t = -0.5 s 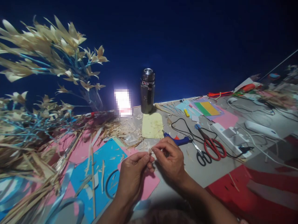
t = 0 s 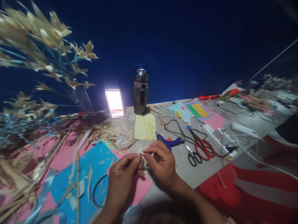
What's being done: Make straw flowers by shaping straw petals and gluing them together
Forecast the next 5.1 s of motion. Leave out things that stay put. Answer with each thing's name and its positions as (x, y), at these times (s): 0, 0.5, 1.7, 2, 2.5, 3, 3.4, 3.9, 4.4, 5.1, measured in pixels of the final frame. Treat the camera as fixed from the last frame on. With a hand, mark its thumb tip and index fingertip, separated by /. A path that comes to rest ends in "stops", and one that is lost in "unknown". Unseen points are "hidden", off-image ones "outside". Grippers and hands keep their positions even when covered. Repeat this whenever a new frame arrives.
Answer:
small straw flower: (142, 156) (133, 164) (142, 169) (143, 168) (137, 165) (124, 158) (111, 151) (108, 153) (107, 150) (129, 158)
pale straw petal: hidden hidden hidden hidden hidden hidden hidden hidden (136, 121) (134, 162)
left hand: (141, 157)/(141, 159) (138, 165)/(136, 166) (139, 170)/(140, 173) (137, 171)/(140, 171) (133, 168)/(134, 171) (126, 159)/(123, 163) (112, 152)/(113, 156) (107, 155)/(110, 159) (109, 153)/(109, 156) (131, 162)/(128, 163)
right hand: (148, 153)/(145, 154) (141, 166)/(142, 170) (147, 168)/(147, 171) (144, 173)/(146, 172) (141, 171)/(142, 174) (149, 171)/(148, 174) (144, 126)/(144, 128) (132, 120)/(135, 120) (133, 117)/(136, 124) (136, 168)/(136, 171)

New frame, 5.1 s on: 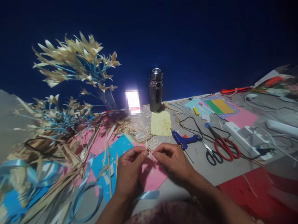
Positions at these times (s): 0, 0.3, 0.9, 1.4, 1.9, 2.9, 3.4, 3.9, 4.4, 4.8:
small straw flower: (147, 148) (149, 146) (153, 150) (150, 149) (151, 151) (149, 151) (153, 149) (152, 139) (150, 130) (153, 130)
pale straw petal: (151, 152) (157, 154) (156, 152) (158, 153) (155, 154) (154, 152) (157, 153) hidden hidden hidden
blue hot glue gun: (182, 141) (182, 141) (182, 141) (182, 141) (182, 141) (182, 141) (182, 141) (182, 141) (181, 138) (176, 145)
left hand: (149, 151)/(146, 152) (154, 150)/(150, 150) (155, 152)/(151, 153) (152, 151)/(149, 151) (152, 154)/(149, 156) (152, 154)/(149, 155) (155, 152)/(152, 155) (157, 142)/(151, 146) (153, 128)/(150, 131) (155, 129)/(153, 132)
right hand: (153, 157)/(153, 160) (156, 149)/(157, 152) (155, 152)/(156, 153) (160, 148)/(164, 152) (157, 150)/(159, 154) (154, 159)/(152, 145) (161, 158)/(154, 143) (177, 143)/(171, 139) (189, 142)/(181, 135) (173, 153)/(172, 147)

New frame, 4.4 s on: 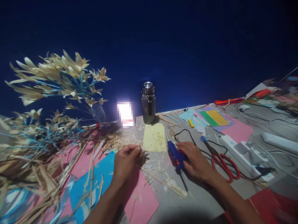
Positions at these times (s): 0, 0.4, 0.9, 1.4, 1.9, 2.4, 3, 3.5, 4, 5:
small straw flower: (141, 148) (144, 149) (143, 150) (142, 150) (142, 150) (141, 150) (141, 150) (155, 162) (162, 170) (151, 188)
blue hot glue gun: (175, 156) (169, 165) (169, 168) (167, 166) (168, 166) (168, 167) (170, 162) (175, 169) stops
left hand: (143, 146)/(140, 150) (145, 148)/(143, 151) (146, 149)/(142, 152) (146, 150)/(141, 151) (144, 149)/(141, 152) (144, 149)/(140, 151) (143, 150)/(140, 153) (153, 161)/(153, 163) (160, 170)/(160, 173) (146, 184)/(151, 190)
right hand: (184, 160)/(175, 153) (166, 177)/(165, 168) (168, 181)/(167, 173) (169, 180)/(168, 173) (169, 177)/(170, 173) (170, 180)/(170, 174) (173, 166)/(172, 167) (169, 159)/(169, 163) (162, 176)/(167, 176) (154, 176)/(157, 175)

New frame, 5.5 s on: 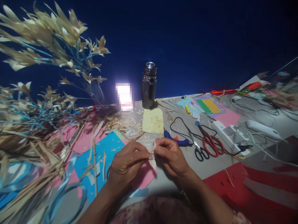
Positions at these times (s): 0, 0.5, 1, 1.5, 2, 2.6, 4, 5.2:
small straw flower: (152, 158) (153, 154) (153, 156) (153, 157) (152, 158) (153, 160) (155, 165) (154, 162)
left hand: (148, 156)/(153, 158) (145, 154)/(150, 155) (148, 154)/(150, 158) (149, 156)/(147, 159) (150, 158)/(150, 157) (149, 159)/(150, 161) (153, 164)/(153, 160) (151, 164)/(149, 166)
right hand: (155, 150)/(156, 149) (159, 147)/(158, 149) (157, 150)/(157, 153) (152, 154)/(153, 156) (151, 156)/(153, 158) (151, 157)/(155, 160) (156, 161)/(159, 163) (158, 159)/(155, 161)

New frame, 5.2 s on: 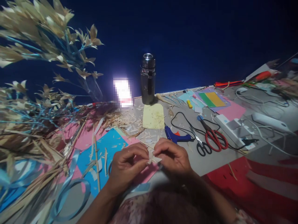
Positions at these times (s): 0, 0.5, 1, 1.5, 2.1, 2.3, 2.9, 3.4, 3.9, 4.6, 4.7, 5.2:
small straw flower: (153, 159) (154, 156) (151, 156) (149, 152) (149, 151) (152, 152) (151, 152) (151, 152) (151, 153) (153, 152) (153, 153) (146, 152)
left hand: (150, 160)/(148, 163) (149, 156)/(147, 160) (148, 156)/(146, 160) (146, 155)/(145, 156) (145, 151)/(145, 154) (149, 152)/(149, 156) (148, 151)/(146, 154) (150, 153)/(146, 155) (150, 153)/(147, 156) (151, 156)/(148, 157) (151, 156)/(149, 156) (148, 150)/(144, 150)
right hand: (157, 156)/(154, 158) (156, 156)/(158, 162) (153, 162)/(149, 155) (149, 154)/(150, 157) (150, 151)/(151, 154) (155, 145)/(154, 150) (152, 147)/(154, 152) (152, 145)/(154, 151) (152, 150)/(156, 156) (152, 150)/(156, 155) (153, 149)/(156, 154) (151, 147)/(151, 154)

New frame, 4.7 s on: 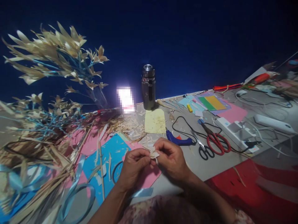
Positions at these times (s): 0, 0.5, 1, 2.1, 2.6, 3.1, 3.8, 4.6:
small straw flower: (154, 156) (148, 155) (145, 152) (153, 160) (146, 162) (149, 163) (150, 165) (146, 163)
left hand: (152, 158)/(151, 159) (149, 153)/(146, 153) (145, 150)/(144, 152) (151, 160)/(149, 161) (147, 160)/(145, 165) (150, 162)/(148, 165) (152, 164)/(148, 165) (150, 163)/(147, 160)
right hand: (154, 152)/(157, 157) (152, 151)/(153, 157) (149, 150)/(151, 154) (155, 158)/(156, 162) (154, 161)/(151, 163) (156, 161)/(156, 168) (156, 165)/(152, 168) (154, 168)/(146, 171)

